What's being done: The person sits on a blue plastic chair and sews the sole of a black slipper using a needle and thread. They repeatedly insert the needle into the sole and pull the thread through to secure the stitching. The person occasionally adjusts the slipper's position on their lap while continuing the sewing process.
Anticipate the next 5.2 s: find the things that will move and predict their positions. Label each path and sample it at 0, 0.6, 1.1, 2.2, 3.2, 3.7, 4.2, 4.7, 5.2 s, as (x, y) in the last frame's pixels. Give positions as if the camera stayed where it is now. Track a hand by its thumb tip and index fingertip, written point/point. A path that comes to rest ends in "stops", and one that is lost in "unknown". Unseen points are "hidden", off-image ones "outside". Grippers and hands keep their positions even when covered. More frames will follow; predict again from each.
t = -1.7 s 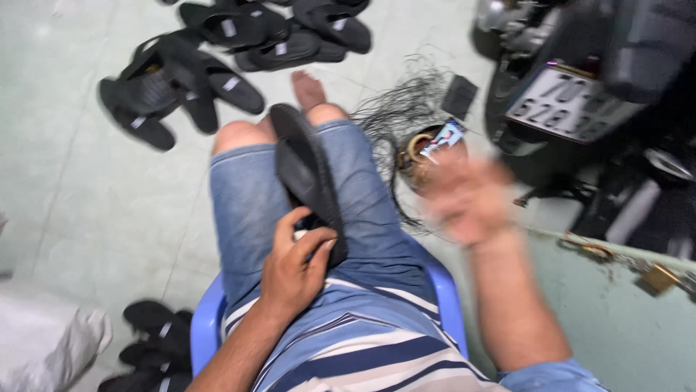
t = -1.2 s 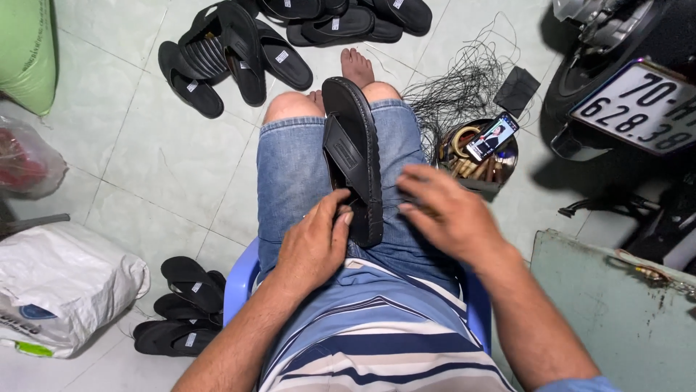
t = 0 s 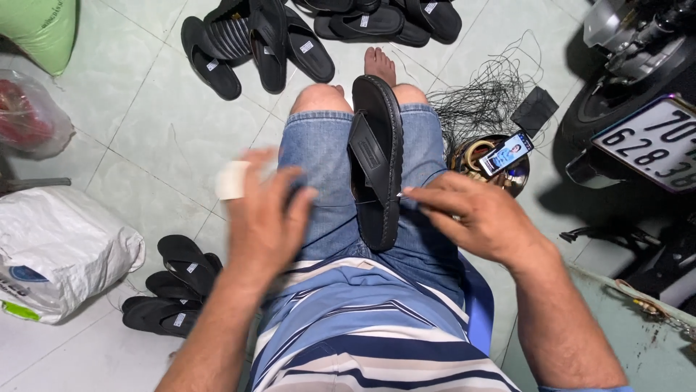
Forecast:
wooden-handled sewing awl: (409, 196) (402, 194) (399, 193) (440, 185) hidden (426, 193) (435, 202) (412, 195) (399, 189)
black stitching thread: hidden hidden hidden (425, 197) (410, 205) (398, 197) (397, 193) hidden hidden
left hand: (312, 190)/(301, 171) (391, 217)/(382, 179) (348, 226)/(350, 221) (412, 218)/(409, 191) (361, 226)/(365, 204) (346, 283)/(365, 291) (361, 216)/(375, 194) (337, 206)/(339, 179) (381, 214)/(366, 170)
right hand: (424, 208)/(408, 193) (418, 211)/(399, 198) (405, 207)/(394, 196) (460, 207)/(428, 180) outside/(679, 105) (397, 195)/(394, 187) (403, 201)/(396, 191) (426, 208)/(410, 191) (416, 201)/(397, 189)

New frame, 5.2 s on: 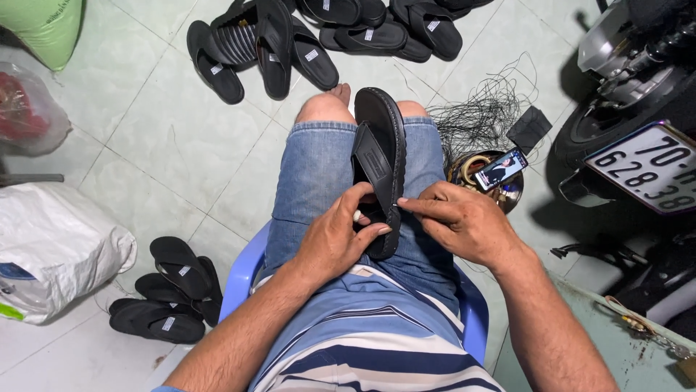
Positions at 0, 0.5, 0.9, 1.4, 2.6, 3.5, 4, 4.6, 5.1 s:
black flip-flop slipper: (380, 171) (381, 171) (387, 160) (383, 161) (385, 178) (401, 176) (396, 179) (388, 178) (399, 181)
wooden-handled sewing awl: (403, 204) (404, 202) (415, 197) (411, 201) (406, 213) hidden hidden (423, 221) (446, 214)
black stitching thread: hidden hidden hidden hidden hidden (408, 229) (432, 230) (430, 189) (437, 188)
left hand: (386, 227)/(373, 183) (389, 227)/(379, 183) (402, 219)/(406, 181) (401, 220)/(405, 180) (378, 229)/(399, 206) (397, 235)/(400, 230) (398, 242)/(402, 237) (372, 231)/(376, 218) (381, 257)/(382, 221)
right hand: (420, 216)/(402, 203) (422, 216)/(402, 203) (429, 213)/(414, 199) (416, 207)/(407, 197) (411, 226)/(401, 213) (411, 230)/(414, 237) (477, 241)/(490, 237) (416, 228)/(416, 210) (421, 211)/(413, 204)

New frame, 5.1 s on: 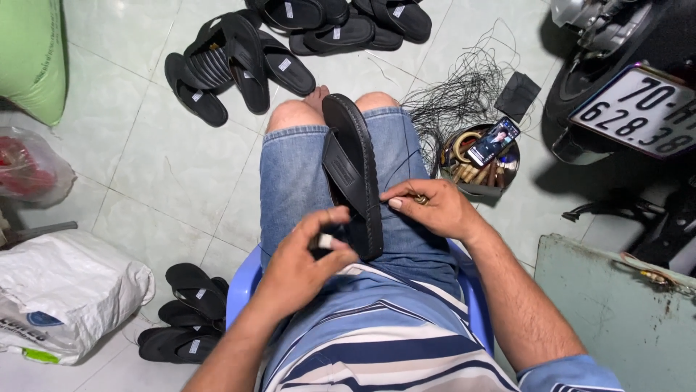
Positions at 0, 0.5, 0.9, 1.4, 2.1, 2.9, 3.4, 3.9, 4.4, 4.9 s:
wooden-handled sewing awl: (419, 198) (424, 198) (379, 205) (375, 199) (374, 203) (410, 191) (392, 199) (398, 201) (404, 203) (413, 202)
black stitching thread: (400, 174) (395, 202) hidden hidden hidden (390, 183) (379, 208) (404, 224) (388, 202) (391, 181)
left hand: (350, 253)/(349, 216) (326, 226)/(334, 217) (349, 228)/(339, 200) (371, 221)/(365, 198) (350, 224)/(359, 220) (377, 225)/(373, 194) (369, 231)/(369, 225) (358, 234)/(360, 229) (351, 262)/(356, 263) (351, 219)/(356, 207)
right hand: (392, 200)/(385, 193) (408, 207)/(396, 181) (394, 215)/(374, 203) (389, 216)/(379, 208) (380, 211)/(372, 206) (429, 208)/(403, 189) (381, 208)/(389, 208) (417, 198)/(417, 187) (390, 211)/(388, 202) (386, 205)/(380, 201)

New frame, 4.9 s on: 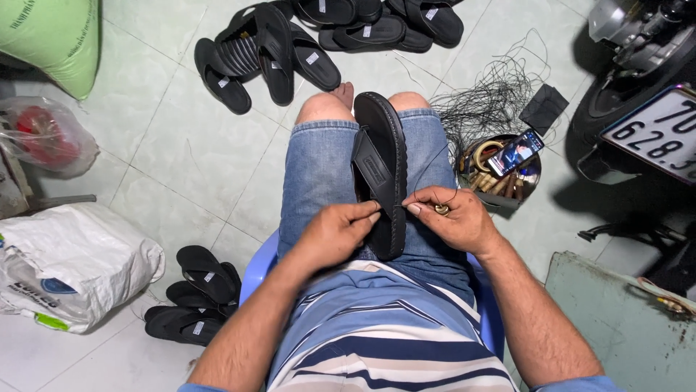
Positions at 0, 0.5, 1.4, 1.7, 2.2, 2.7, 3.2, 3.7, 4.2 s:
wooden-handled sewing awl: (439, 208) (468, 184) (413, 200) (416, 196) (406, 199) (406, 200) (446, 188) (467, 213) (415, 210)
black stitching thread: (419, 185) (427, 205) hidden hidden hidden hidden (429, 208) (429, 211) (408, 216)
left hand: (376, 219)/(381, 208) (278, 206)/(269, 195) (398, 215)/(401, 184) (402, 209)/(404, 178) (386, 217)/(384, 197) (372, 208)/(375, 196) (372, 209)/(399, 185) (406, 211)/(408, 204) (392, 225)/(393, 219)
right hand: (412, 208)/(406, 204) (461, 192)/(462, 179) (426, 217)/(411, 201) (424, 205)/(410, 193) (410, 208)/(405, 199) (408, 208)/(401, 198) (457, 212)/(432, 191) (441, 229)/(432, 188) (410, 221)/(418, 217)

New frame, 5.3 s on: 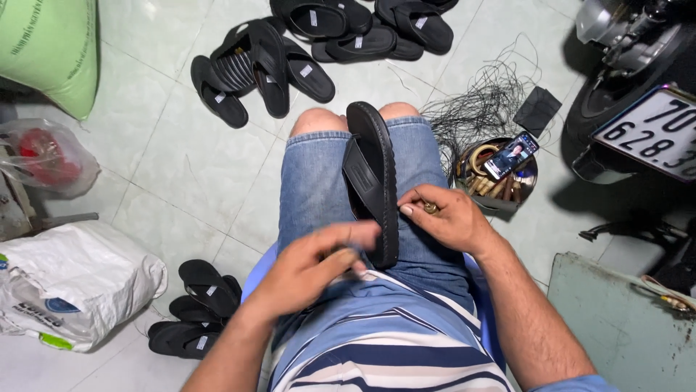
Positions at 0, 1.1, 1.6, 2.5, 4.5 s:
wooden-handled sewing awl: (430, 206) (392, 207) (392, 206) (392, 205) hidden
left hand: (355, 253)/(370, 248) (375, 226)/(367, 209) (383, 219)/(383, 215) (363, 222)/(371, 195) (358, 227)/(361, 206)
right hand: (403, 208)/(401, 201) (405, 215)/(390, 207) (398, 215)/(395, 212) (402, 218)/(392, 206) (437, 210)/(430, 184)

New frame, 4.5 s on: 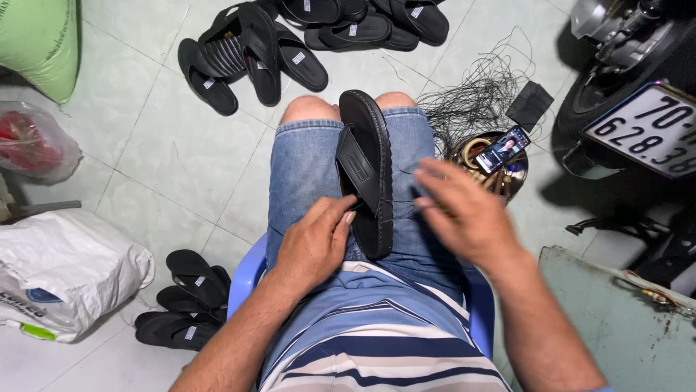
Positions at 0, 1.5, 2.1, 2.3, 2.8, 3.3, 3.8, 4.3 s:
wooden-handled sewing awl: hidden (395, 199) (408, 192) (409, 195) (403, 191) (395, 195) (395, 194) (438, 189)
left hand: (351, 220)/(354, 199) (330, 218)/(335, 198) (393, 207)/(395, 179) (393, 200)/(393, 174) (392, 203)/(390, 173) (345, 223)/(349, 218) (374, 213)/(370, 198) (385, 215)/(379, 185)
right hand: (430, 204)/(423, 178) (410, 209)/(394, 198) (417, 206)/(403, 193) (411, 198)/(400, 187) (403, 192)/(399, 187) (400, 205)/(392, 198) (398, 201)/(390, 193) (454, 205)/(422, 180)

